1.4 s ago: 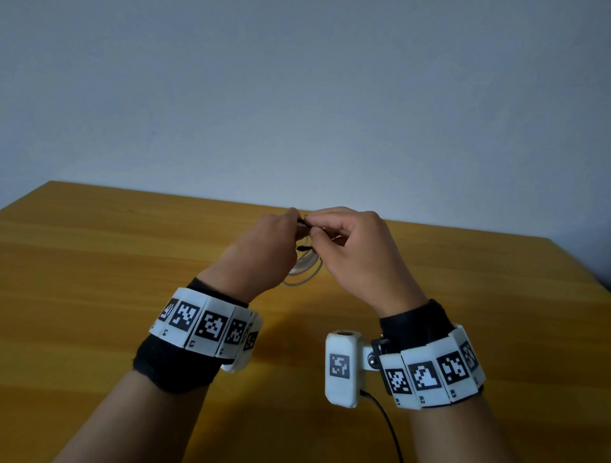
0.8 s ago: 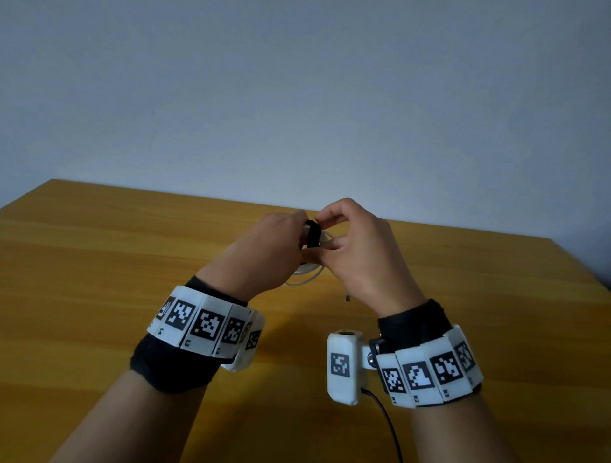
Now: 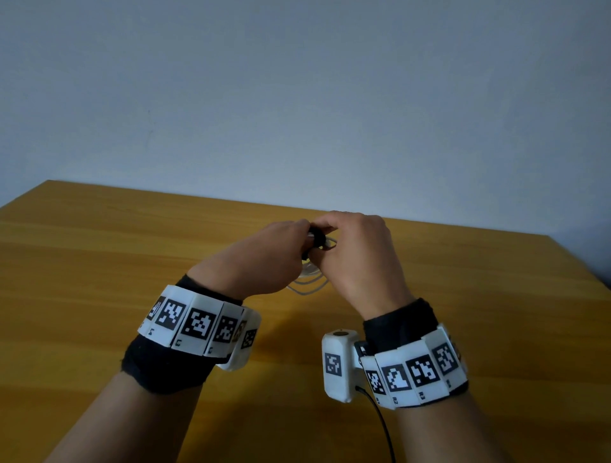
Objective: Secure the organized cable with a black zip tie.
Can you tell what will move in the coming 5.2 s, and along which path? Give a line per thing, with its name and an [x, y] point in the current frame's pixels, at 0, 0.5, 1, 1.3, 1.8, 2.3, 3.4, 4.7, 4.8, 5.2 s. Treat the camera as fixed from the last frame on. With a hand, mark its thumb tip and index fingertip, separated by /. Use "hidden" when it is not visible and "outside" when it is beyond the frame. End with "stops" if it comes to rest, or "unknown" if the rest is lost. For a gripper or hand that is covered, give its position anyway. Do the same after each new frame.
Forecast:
coiled white cable: [309, 269] [311, 267] [312, 261] [315, 257] [314, 259] [309, 264] [308, 264] [307, 267] [307, 269] [310, 278]
black cable tie: [317, 237] [324, 241] [325, 234] [324, 229] [323, 230] [325, 239] [323, 239] [324, 240] [326, 242] [327, 251]
left hand: [301, 243]/[307, 247] [309, 243]/[317, 248] [316, 236]/[333, 235] [313, 232]/[329, 231] [314, 233]/[326, 225] [314, 240]/[325, 230] [307, 241]/[321, 217] [311, 242]/[315, 232] [316, 243]/[316, 236] [324, 253]/[321, 240]
right hand: [312, 248]/[305, 230] [308, 252]/[327, 235] [316, 246]/[319, 224] [326, 246]/[318, 217] [335, 224]/[319, 214] [326, 233]/[320, 227] [332, 240]/[324, 229] [339, 239]/[318, 239] [345, 235]/[319, 238] [329, 234]/[330, 225]

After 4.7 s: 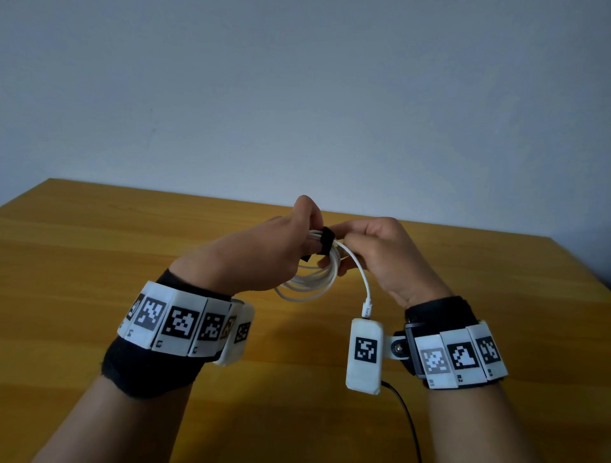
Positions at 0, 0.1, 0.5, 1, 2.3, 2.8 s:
black cable tie: [327, 241] [328, 242] [330, 251] [326, 245] [321, 225] [323, 255]
left hand: [313, 242]/[317, 233] [319, 244]/[319, 236] [326, 253]/[324, 240] [321, 253]/[317, 241] [317, 228]/[315, 223] [307, 218]/[306, 197]
right hand: [342, 239]/[320, 239] [347, 235]/[322, 238] [331, 235]/[332, 225] [330, 221]/[352, 217] [322, 233]/[318, 218] [332, 248]/[340, 247]

